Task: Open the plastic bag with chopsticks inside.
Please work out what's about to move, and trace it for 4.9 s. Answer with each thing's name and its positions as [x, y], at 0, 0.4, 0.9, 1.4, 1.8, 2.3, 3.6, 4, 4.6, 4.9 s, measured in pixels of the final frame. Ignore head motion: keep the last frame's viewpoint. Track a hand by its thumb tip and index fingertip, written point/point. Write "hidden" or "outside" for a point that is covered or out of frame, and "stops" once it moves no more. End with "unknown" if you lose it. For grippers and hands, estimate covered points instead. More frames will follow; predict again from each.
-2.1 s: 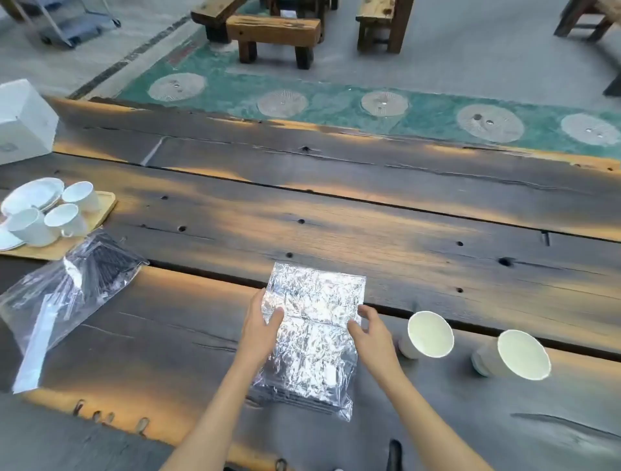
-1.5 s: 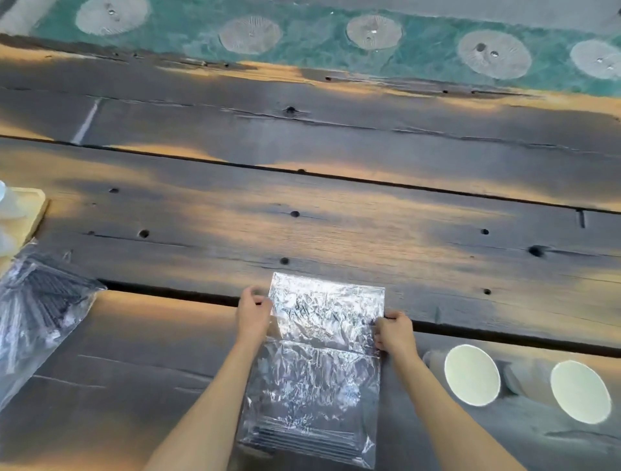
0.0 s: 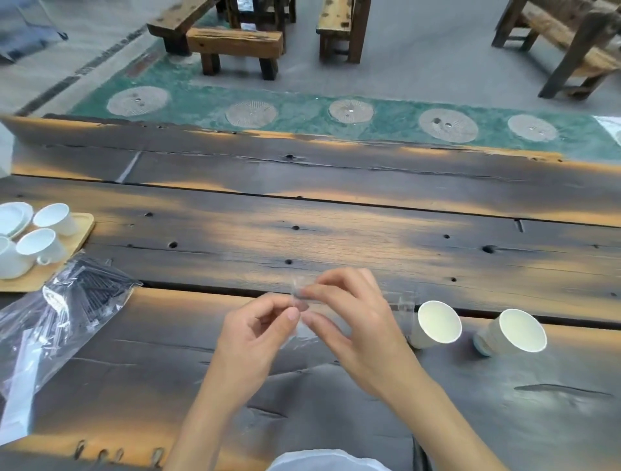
clear plastic bag: [325, 342] [313, 361] [327, 368] [332, 344] [342, 330] [331, 350] [397, 242] [379, 254] [355, 272] [352, 284]
bunch of black chopsticks: hidden hidden hidden [320, 380] [374, 380] [359, 391] [292, 293] [259, 292] [246, 283] [255, 289]
bunch of plastic-wrapped chopsticks: hidden hidden hidden hidden hidden hidden [297, 295] [266, 295] [255, 287] [263, 292]
left hand: [299, 307]/[306, 310] [296, 311]/[309, 317] [335, 342]/[333, 312] [294, 295]/[295, 310] [260, 278]/[261, 274] [332, 281]/[320, 294] [312, 297]/[309, 291] [276, 288]/[277, 283] [264, 286]/[266, 280] [275, 291]/[275, 285]
right hand: [308, 308]/[305, 291] [306, 305]/[308, 302] [317, 312]/[322, 323] [400, 311]/[397, 305] [417, 300]/[414, 321] [411, 299]/[410, 325] [549, 251]/[565, 208] [506, 252]/[481, 239] [456, 267]/[454, 265] [463, 283]/[461, 288]

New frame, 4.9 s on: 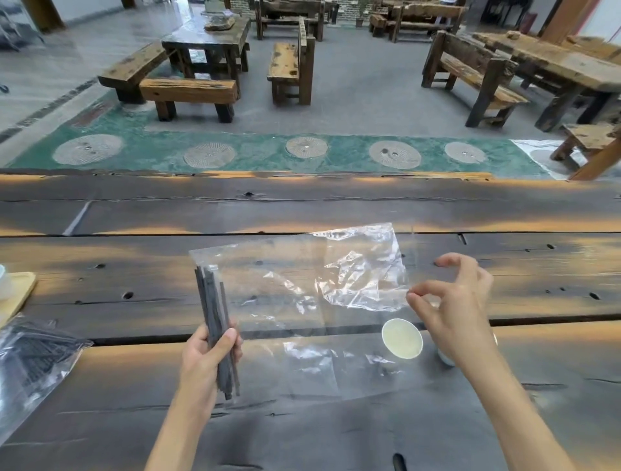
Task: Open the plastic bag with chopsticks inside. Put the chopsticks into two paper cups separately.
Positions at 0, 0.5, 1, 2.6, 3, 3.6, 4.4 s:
clear plastic bag: [310, 313] [333, 321] [373, 371] [359, 379] [350, 356] [239, 374] [221, 357]
bunch of black chopsticks: [214, 331] [229, 328] [265, 341] hidden hidden [344, 348] [326, 386]
bunch of plastic-wrapped chopsticks: [223, 333] [238, 331] [271, 341] hidden hidden [344, 351] [329, 388]
left hand: [235, 330]/[235, 324] [247, 327]/[249, 321] [275, 329]/[287, 337] [248, 302]/[258, 305] [251, 341]/[259, 349] [182, 425]/[180, 421] [215, 423]/[223, 419]
right hand: [409, 299]/[408, 304] [427, 292]/[402, 299] [330, 353]/[317, 323] unknown

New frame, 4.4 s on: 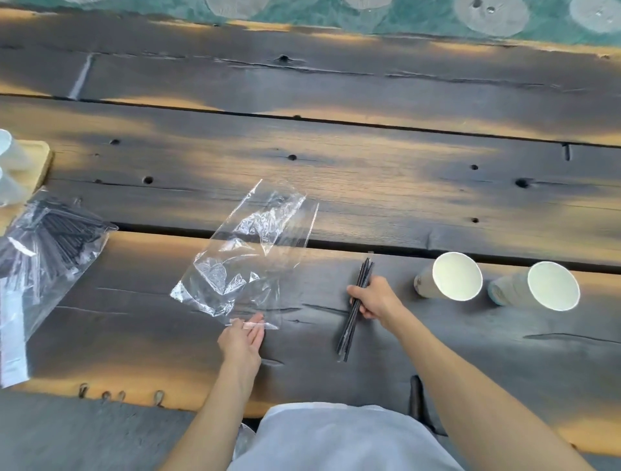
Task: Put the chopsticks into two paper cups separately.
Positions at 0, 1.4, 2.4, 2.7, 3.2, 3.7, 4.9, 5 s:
clear plastic bag: [247, 257] [261, 250] stops
bunch of black chopsticks: [355, 308] [329, 312] [335, 308] [326, 307] [308, 311] [320, 312] [415, 282] [423, 287]
left hand: [241, 321]/[248, 318] [325, 301]/[324, 303] [336, 289]/[335, 299] [333, 294]/[336, 297] [314, 299]/[317, 294] [325, 299]/[313, 288] [395, 289]/[392, 298] [400, 287]/[398, 297]
right hand: [350, 289]/[355, 294] [357, 309]/[360, 310] [362, 306]/[365, 310] [341, 300]/[344, 305] [345, 305]/[350, 306] [330, 314]/[332, 319] [428, 270]/[424, 271] [439, 277]/[436, 278]

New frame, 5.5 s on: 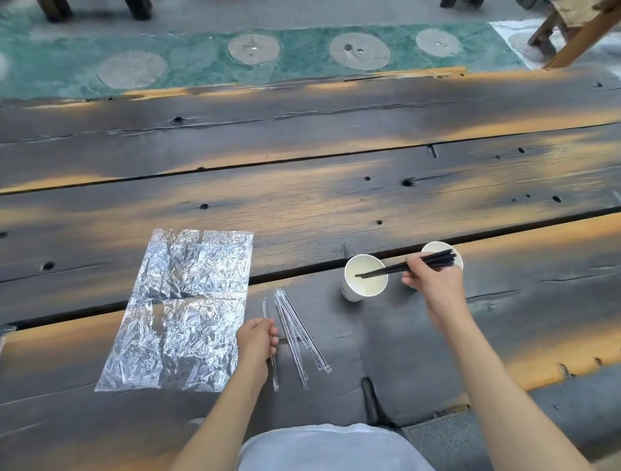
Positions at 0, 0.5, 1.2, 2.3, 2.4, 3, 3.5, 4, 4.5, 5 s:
bunch of black chopsticks: [406, 266] [382, 268] stops
bunch of plastic-wrapped chopsticks: [297, 335] [297, 335] [292, 339] [295, 338] [296, 326] [299, 343] [296, 306] [395, 299] [504, 256] [446, 260]
left hand: [269, 326]/[276, 323] [260, 340]/[267, 340] [277, 331]/[283, 316] [271, 341]/[272, 334] [273, 338]/[275, 331] [260, 358]/[266, 354] [287, 331]/[296, 334] [373, 320]/[377, 338] [410, 300]/[415, 302] [360, 342]/[362, 343]
right hand: [407, 258]/[409, 260] [399, 248]/[399, 242] [295, 328]/[293, 330] [289, 327]/[291, 327] [293, 316]/[293, 315] [296, 335]/[294, 334] [288, 313]/[284, 305] [396, 295]/[398, 297] [527, 246]/[525, 248] [461, 251]/[460, 254]

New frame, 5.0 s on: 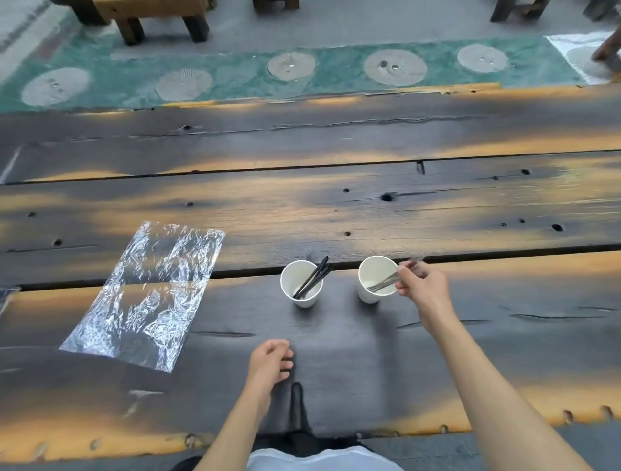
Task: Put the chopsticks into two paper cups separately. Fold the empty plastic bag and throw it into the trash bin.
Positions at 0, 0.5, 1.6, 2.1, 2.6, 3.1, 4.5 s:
clear plastic bag: [150, 291] [150, 288] [172, 292] [174, 294] [175, 295] [180, 295] [187, 313]
left hand: [287, 345]/[291, 346] [187, 345]/[179, 331] [111, 348]/[116, 343] [119, 323]/[125, 320] [122, 283]/[125, 284] [115, 281]/[123, 290] [124, 314]/[116, 299]
right hand: [400, 267]/[398, 270] [308, 276]/[301, 272] [195, 334]/[194, 330] [227, 294]/[222, 295] [213, 270]/[210, 273] [220, 259]/[209, 270] [229, 291]/[230, 283]

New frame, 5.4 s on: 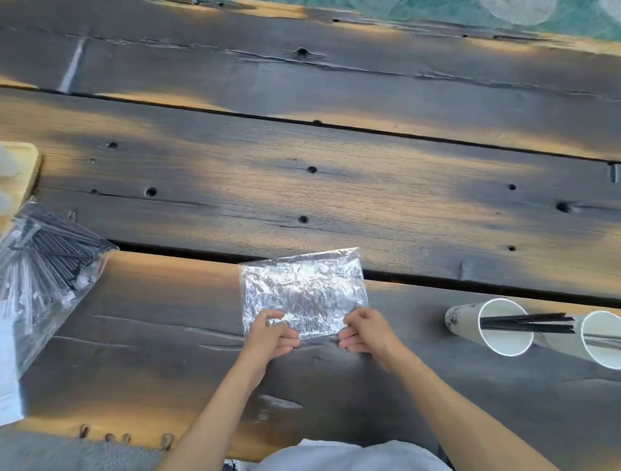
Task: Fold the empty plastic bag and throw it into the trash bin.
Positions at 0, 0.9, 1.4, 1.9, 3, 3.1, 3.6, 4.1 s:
clear plastic bag: [304, 296] [329, 322] [334, 325] [323, 318] [397, 430] [386, 437] outside outside
left hand: [282, 327]/[285, 317] [298, 304]/[291, 301] [301, 314]/[297, 317] [286, 311]/[289, 308] [305, 404]/[312, 401] [313, 432]/[297, 424] outside outside
right hand: [349, 321]/[343, 324] [396, 314]/[385, 321] [377, 322]/[376, 328] [350, 307]/[351, 319] [444, 354]/[454, 360] [423, 372]/[432, 351] outside outside

